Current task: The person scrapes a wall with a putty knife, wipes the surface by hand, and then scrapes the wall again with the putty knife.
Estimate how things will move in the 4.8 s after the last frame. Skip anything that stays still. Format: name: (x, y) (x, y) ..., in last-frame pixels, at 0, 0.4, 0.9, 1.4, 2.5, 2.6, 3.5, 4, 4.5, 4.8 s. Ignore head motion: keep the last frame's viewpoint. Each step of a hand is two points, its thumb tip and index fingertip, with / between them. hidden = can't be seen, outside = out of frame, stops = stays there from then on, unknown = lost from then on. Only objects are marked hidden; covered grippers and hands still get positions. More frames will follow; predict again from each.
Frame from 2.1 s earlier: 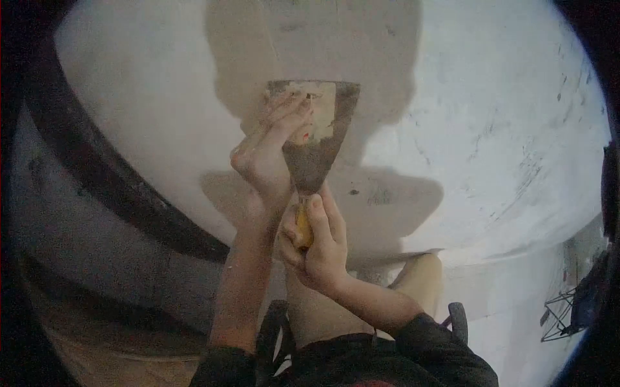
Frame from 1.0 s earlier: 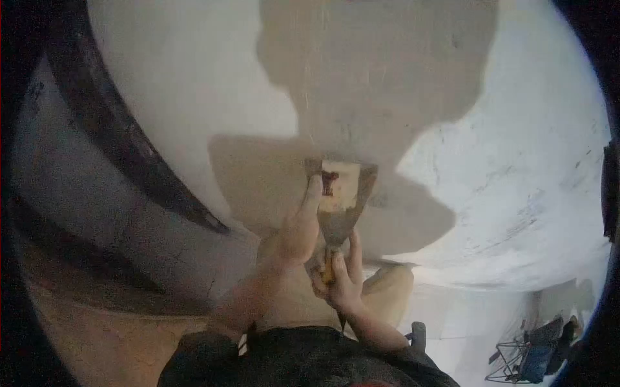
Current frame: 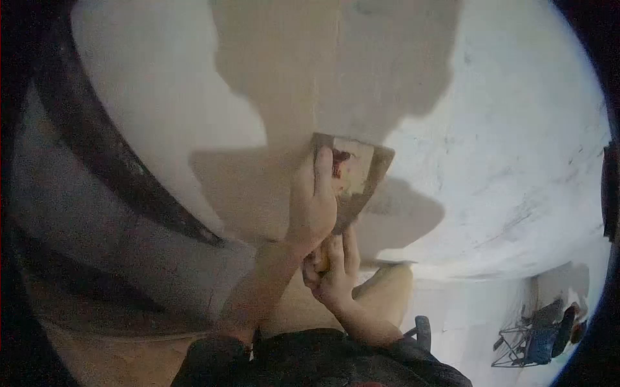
putty knife with yellow handle: (343, 198) (352, 183) (354, 201) (358, 199) (362, 201) (362, 205) (348, 213) (347, 191) (365, 206) (341, 295)
left hand: (322, 148)/(337, 158) (332, 124)/(345, 144) (333, 149)/(343, 157) (340, 139)/(348, 155) (349, 141)/(357, 157) (349, 143)/(361, 157) (340, 147)/(342, 158) (339, 125)/(339, 153) (359, 173)/(337, 171) (364, 161)/(347, 121)
right hand: (336, 238)/(334, 212) (344, 223)/(337, 199) (344, 239)/(340, 217) (345, 240)/(344, 212) (351, 236)/(348, 208) (352, 240)/(348, 212) (334, 254)/(335, 220) (332, 230)/(321, 202) (356, 243)/(345, 238) (350, 315)/(344, 308)

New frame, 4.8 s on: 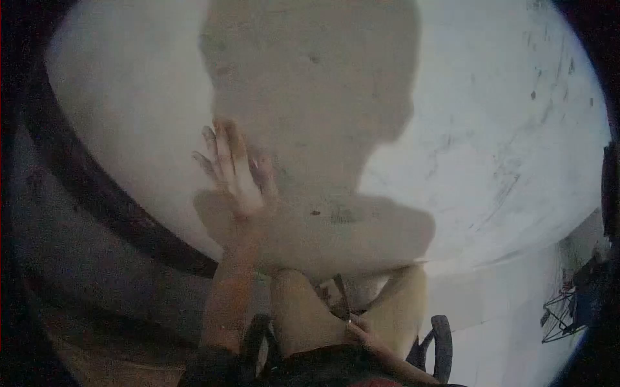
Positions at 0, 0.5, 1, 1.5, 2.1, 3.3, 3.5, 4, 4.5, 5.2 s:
putty knife with yellow handle: (337, 304) (353, 306) (362, 305) (339, 269) (336, 241) (321, 257) (319, 257) (314, 250) (323, 255) (326, 255)
left hand: (263, 156)/(229, 127) (275, 247)/(263, 233) (241, 268)/(221, 263) (238, 261)/(243, 258) (242, 260)/(245, 260) (259, 263)/(262, 263) (259, 264)/(263, 264) (263, 263)/(267, 265) (269, 265)/(275, 267) (274, 262)/(276, 262)
right hand: (348, 324)/(344, 318) (360, 321)/(360, 317) (363, 318)/(363, 311) (334, 277)/(338, 268) (327, 253)/(341, 237) (311, 258)/(327, 247) (310, 260)/(325, 249) (304, 255)/(319, 242) (311, 258)/(329, 247) (316, 252)/(332, 241)

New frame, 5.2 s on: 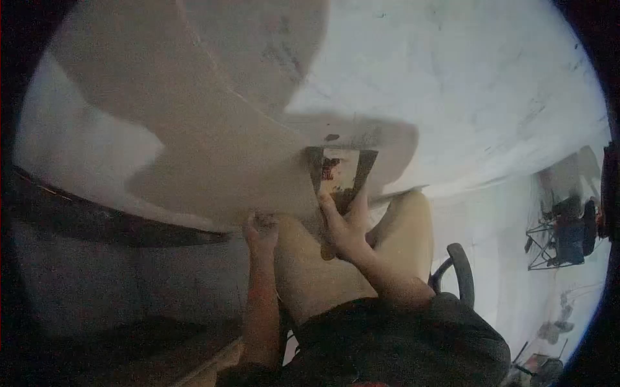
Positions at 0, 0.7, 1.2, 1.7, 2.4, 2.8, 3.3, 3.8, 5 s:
putty knife with yellow handle: (340, 189) (341, 186) (349, 187) (349, 184) (356, 186) (355, 181) (354, 177) (354, 174) (376, 141)
left hand: (252, 212)/(255, 211) (256, 213)/(259, 214) (265, 213)/(270, 215) (267, 215)/(274, 215) (275, 211)/(278, 209) (271, 209)/(276, 208) (271, 208)/(275, 209) (272, 206)/(275, 208) (272, 201)/(277, 201)
right hand: (323, 188)/(344, 166) (327, 191)/(344, 172) (337, 192)/(353, 177) (335, 194)/(353, 173) (343, 185)/(362, 169) (344, 184)/(361, 170) (340, 180)/(358, 164) (340, 176)/(360, 159) (372, 158)/(388, 115)

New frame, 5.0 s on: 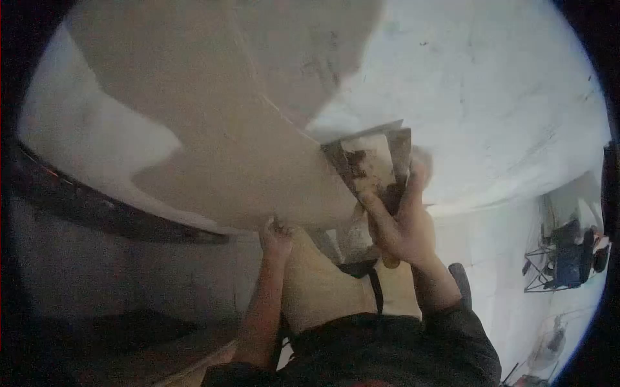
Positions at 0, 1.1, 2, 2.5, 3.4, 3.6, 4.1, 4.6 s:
putty knife with yellow handle: (375, 180) (358, 181) (330, 182) (330, 168) (386, 182) (381, 187) (368, 191) (346, 182)
left hand: (271, 219)/(276, 220) (269, 218)/(273, 221) (263, 220)/(268, 222) (264, 217)/(269, 218) (277, 219)/(283, 219) (277, 219)/(282, 220) (269, 221)/(277, 221) (256, 215)/(261, 218)
right hand: (370, 198)/(390, 154) (351, 194)/(371, 151) (329, 196)/(351, 152) (327, 179)/(351, 137) (381, 189)/(407, 155) (376, 193)/(402, 160) (361, 200)/(384, 168) (335, 183)/(366, 151)

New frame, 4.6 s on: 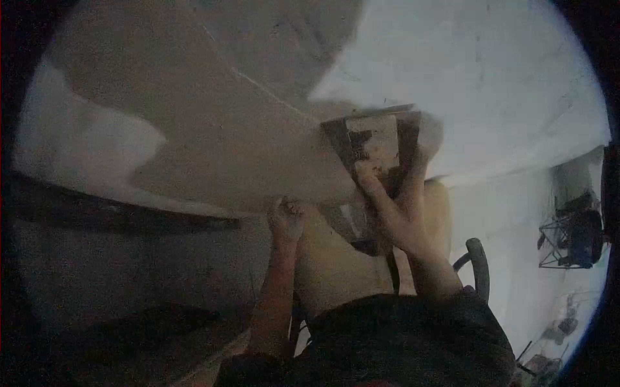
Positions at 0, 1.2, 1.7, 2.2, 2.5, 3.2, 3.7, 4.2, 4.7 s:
putty knife with yellow handle: (375, 166) (321, 170) (321, 177) (320, 179) (319, 178) (312, 173) (315, 179) (320, 191) (338, 189)
left hand: (278, 199)/(283, 201) (260, 202)/(264, 201) (263, 202)/(268, 202) (263, 203)/(269, 203) (264, 206)/(270, 206) (263, 204)/(268, 204) (263, 209)/(268, 208) (267, 209)/(271, 210) (269, 211)/(274, 212)
right hand: (364, 168)/(393, 134) (311, 177)/(342, 141) (311, 182)/(345, 147) (312, 185)/(347, 146) (305, 187)/(338, 142) (303, 184)/(334, 140) (304, 188)/(334, 146) (308, 198)/(341, 153) (323, 197)/(357, 155)

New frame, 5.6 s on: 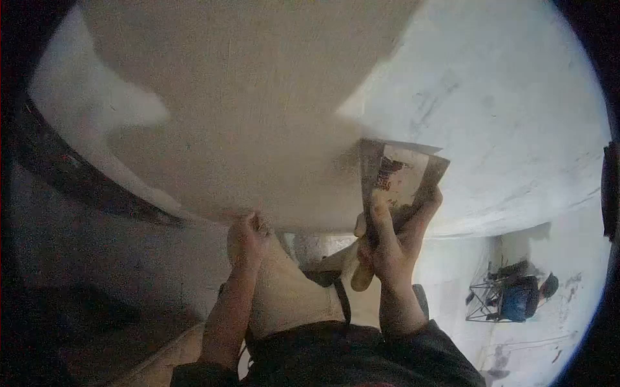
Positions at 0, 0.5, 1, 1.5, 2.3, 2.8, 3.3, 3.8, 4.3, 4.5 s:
putty knife with yellow handle: (392, 198) (400, 191) (393, 184) (391, 190) (397, 184) (397, 181) (395, 175) (395, 170) (401, 183) (407, 186)
left hand: (251, 215)/(255, 218) (261, 218)/(265, 219) (273, 221)/(276, 222) (276, 216)/(278, 214) (280, 212)/(288, 214) (293, 213)/(286, 210) (299, 214)/(291, 208) (304, 212)/(294, 204) (295, 226)/(283, 211) (297, 226)/(286, 214)
right hand: (379, 203)/(413, 179) (389, 192)/(423, 165) (383, 189)/(409, 167) (383, 190)/(415, 168) (392, 180)/(379, 183) (393, 177)/(378, 183) (388, 177)/(372, 186) (388, 174)/(373, 177) (395, 177)/(383, 186) (403, 175)/(388, 190)

